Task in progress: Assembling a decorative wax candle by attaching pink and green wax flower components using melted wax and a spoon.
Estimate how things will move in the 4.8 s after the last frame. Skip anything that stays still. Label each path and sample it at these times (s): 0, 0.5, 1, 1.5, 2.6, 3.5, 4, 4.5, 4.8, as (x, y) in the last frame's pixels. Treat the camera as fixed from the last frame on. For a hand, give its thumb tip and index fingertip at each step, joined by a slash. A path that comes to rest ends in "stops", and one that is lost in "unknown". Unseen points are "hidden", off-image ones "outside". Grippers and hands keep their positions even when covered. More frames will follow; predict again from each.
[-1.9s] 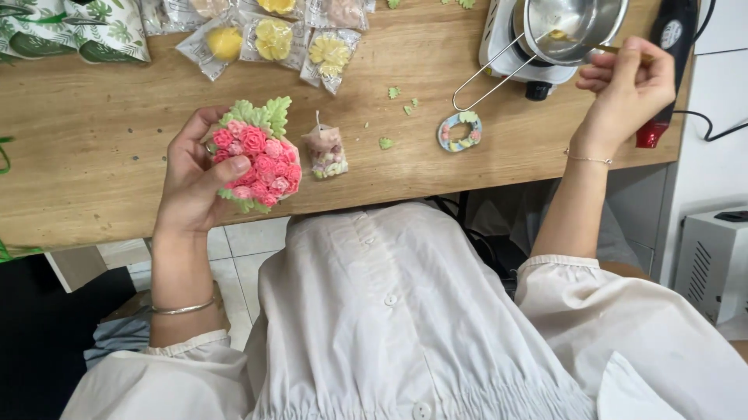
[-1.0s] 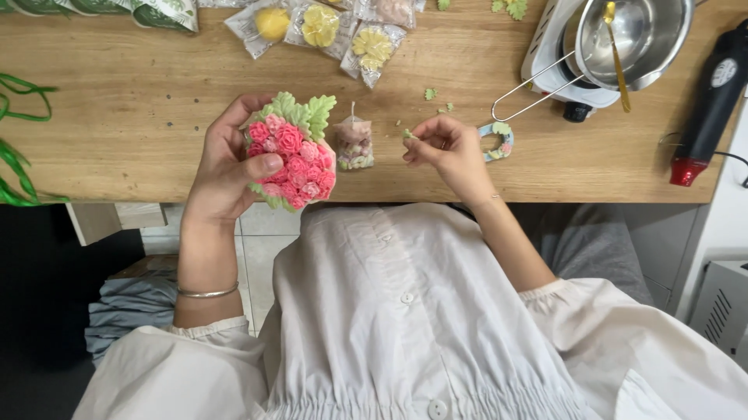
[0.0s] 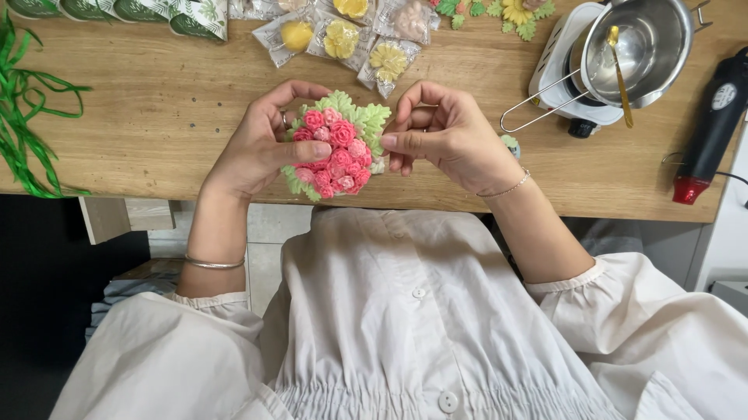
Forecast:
pink wax rose bouquet with green leaves: (334, 147) (343, 143) (349, 135) (352, 134) (352, 134) (350, 135) (350, 129) (358, 131) (363, 130)
small light green wax leaf: (376, 144) (385, 137) (392, 131) (394, 130) (395, 131) (395, 130) (393, 123) (399, 120) (400, 115)
left hand: (325, 150)/(328, 96) (338, 143)/(338, 91) (344, 134)/(346, 84) (348, 131)/(349, 84) (351, 132)/(350, 85) (347, 131)/(350, 84) (345, 128)/(348, 76) (349, 125)/(362, 77) (350, 118)/(369, 75)
right hand: (393, 138)/(402, 120) (399, 132)/(415, 117) (407, 123)/(420, 110) (409, 121)/(424, 109) (411, 121)/(426, 110) (415, 120)/(422, 106) (412, 116)/(427, 105) (414, 112)/(433, 100) (411, 102)/(430, 91)

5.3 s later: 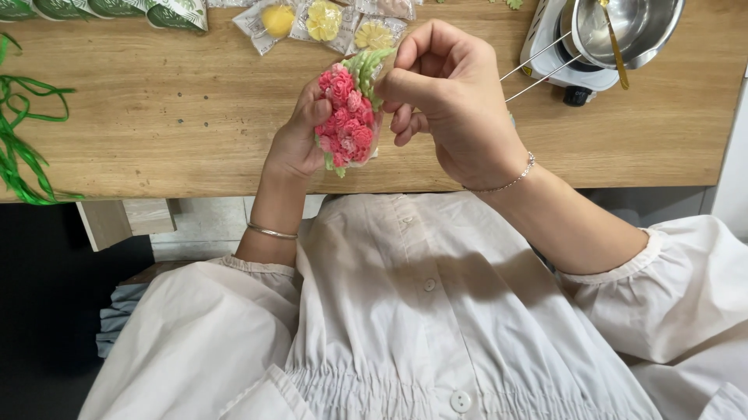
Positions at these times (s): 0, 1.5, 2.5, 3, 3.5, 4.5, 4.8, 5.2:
pink wax rose bouquet with green leaves: (347, 114) (341, 116) (331, 122) (354, 148) (368, 121) (329, 134) (332, 152) (326, 148)
small light green wax leaf: (373, 94) (366, 98) (395, 94) (416, 109) (437, 125) (437, 125) (437, 125) (562, 62)
left hand: (322, 104)/(364, 69) (314, 105)/(354, 72) (306, 116)/(346, 60) (336, 156)/(362, 84) (359, 119)/(361, 65) (317, 130)/(321, 111) (320, 148)/(324, 124) (315, 146)/(320, 121)
right hand: (382, 81)/(402, 70) (381, 75)/(397, 71) (412, 90)/(405, 90) (419, 132)/(420, 127) (545, 121)/(551, 131) (628, 117)/(642, 119) (421, 145)/(431, 124) (503, 118)/(502, 106)

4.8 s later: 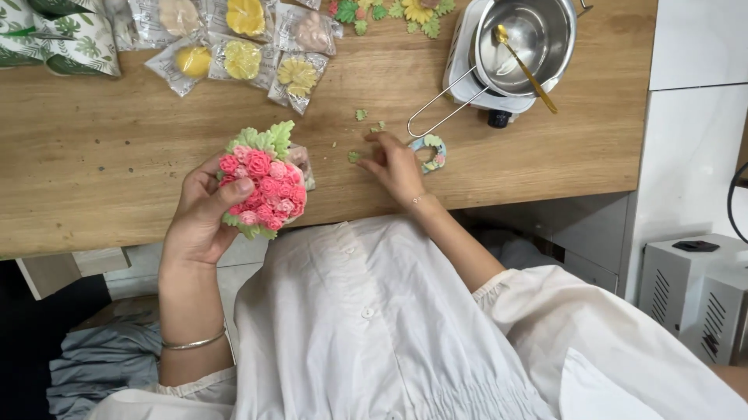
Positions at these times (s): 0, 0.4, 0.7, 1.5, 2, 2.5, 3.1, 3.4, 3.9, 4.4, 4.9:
pink wax rose bouquet with green leaves: (262, 184) (256, 180) (273, 182) (264, 189) (288, 157) (295, 151) (299, 159) stops
small light green wax leaf: (353, 156) (465, 89) (545, 41) (499, 79) (448, 87) (348, 141) (342, 158) stops
left hand: (246, 182)/(253, 156) (243, 180)/(249, 153) (259, 180)/(267, 149) (250, 187)/(255, 159) (270, 154)/(279, 117) (282, 147)/(291, 113) (288, 159)/(298, 109) (291, 161)/(302, 108) (292, 158)/(303, 111) stops
right hand: (361, 165)/(369, 144) (424, 141)/(421, 130) (555, 37)/(555, 31) (516, 56)/(515, 57) (485, 64)/(485, 64) (376, 126)/(373, 137) (364, 142)/(364, 151) (359, 149)/(348, 154) (356, 148)/(355, 158) (358, 146)/(357, 156) (354, 152)/(347, 157)

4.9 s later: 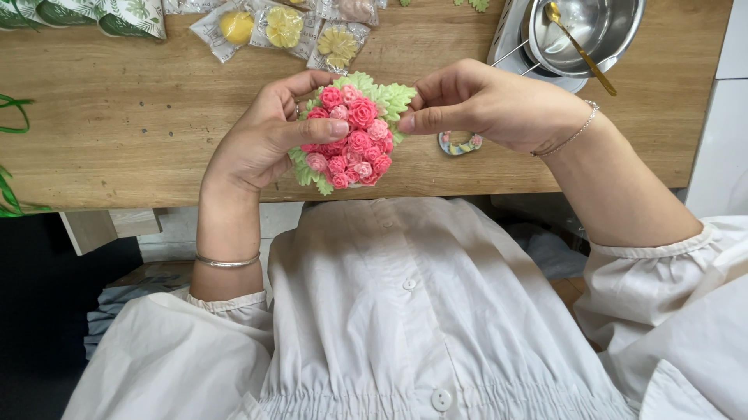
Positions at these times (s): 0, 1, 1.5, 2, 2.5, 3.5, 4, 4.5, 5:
pink wax rose bouquet with green leaves: (348, 134) (337, 133) (338, 131) (340, 129) (338, 130) (336, 130) (336, 132) (336, 123) (316, 68)
small light green wax leaf: (395, 133) (390, 143) (389, 141) (390, 139) (388, 139) (385, 137) (383, 142) (383, 129) (363, 68)
left hand: (343, 126)/(349, 82) (340, 135)/(348, 83) (342, 133)/(348, 79) (343, 132)/(352, 81) (341, 131)/(349, 80) (332, 129)/(342, 80) (333, 130)/(344, 83) (335, 128)/(339, 78) (318, 70)/(319, 35)
right hand: (404, 125)/(393, 132) (396, 137)/(389, 139) (397, 134)/(388, 135) (398, 132)/(389, 135) (396, 131)/(387, 134) (399, 129)/(390, 138) (389, 135)/(386, 146) (397, 130)/(392, 139) (418, 112)/(398, 104)

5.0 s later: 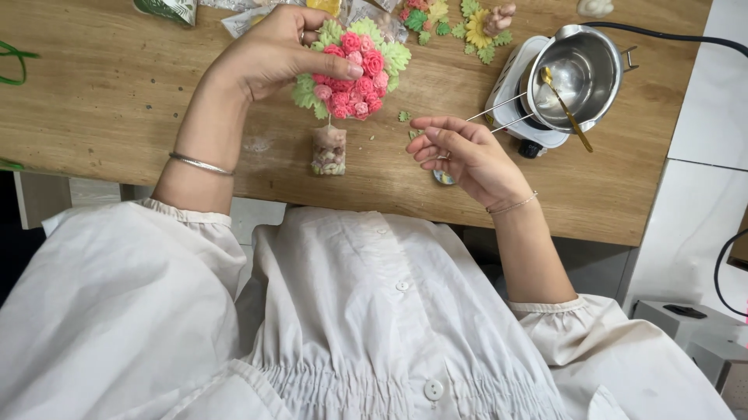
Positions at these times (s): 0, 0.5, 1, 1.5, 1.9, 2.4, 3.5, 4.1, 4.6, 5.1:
pink wax rose bouquet with green leaves: (349, 73) (355, 74) (378, 107) (331, 107) (275, 145) (325, 143) (348, 137) (347, 137) (343, 143) (339, 157)
small light green wax leaf: (392, 83) (397, 87) (420, 106) (368, 97) (307, 131) (367, 140) (390, 144) (390, 145) (379, 151) (371, 165)
tiny light green wax leaf: (403, 115) (403, 115) (403, 115) (403, 115) (395, 123) (385, 132) hidden hidden (481, 115) (509, 112)
left hand: (352, 76)/(357, 46) (359, 77)/(366, 48) (370, 98)/(386, 81) (315, 98)/(328, 83) (258, 136)/(274, 117) (318, 139)/(325, 115) (347, 135)/(357, 111) (344, 135)/(356, 111) (332, 139)/(361, 110) (325, 151)/(352, 122)
right hand: (433, 132)/(414, 123) (498, 120)/(479, 114) (595, 154)/(628, 162) (428, 196)/(426, 186) (391, 134)/(390, 115) (400, 129)/(396, 128) (406, 129)/(389, 128) (404, 131)/(391, 131) (500, 117)/(489, 118) (560, 99)/(563, 99)

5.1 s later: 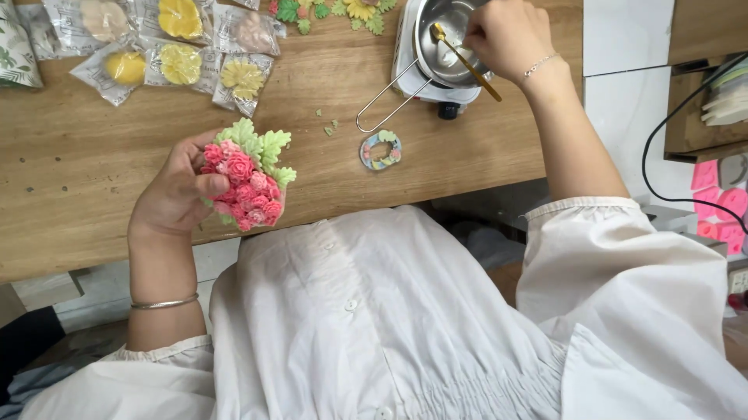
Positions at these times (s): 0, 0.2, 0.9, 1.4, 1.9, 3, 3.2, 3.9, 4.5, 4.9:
pink wax rose bouquet with green leaves: (245, 180) (243, 183) (242, 183) (243, 158) (246, 158) (250, 156) (250, 156) (249, 154) (244, 156) (242, 158)
small light green wax leaf: (284, 176) (285, 181) (287, 180) (286, 146) (296, 149) (298, 152) (298, 151) (298, 150) (292, 153) (289, 155)
tiny light green wax leaf: (407, 75) (420, 69) (452, 55) (409, 31) (279, 125) (284, 133) (284, 133) (283, 131) (273, 131) (269, 133)
left hand: (221, 182)/(251, 137) (222, 186)/(248, 139) (224, 188)/(242, 143) (221, 160)/(242, 121) (232, 155)/(249, 120) (240, 151)/(254, 125) (238, 150)/(254, 125) (238, 148)/(254, 124) (227, 152)/(250, 125) (222, 157)/(250, 123)
right hand: (470, 38)/(473, 37) (468, 41)/(463, 40) (470, 37)/(463, 35) (427, 17)/(431, 33) (299, 118)/(303, 131) (302, 129)/(311, 143) (302, 127)/(313, 143) (302, 126)/(311, 141) (296, 126)/(301, 146) (296, 130)/(295, 145)

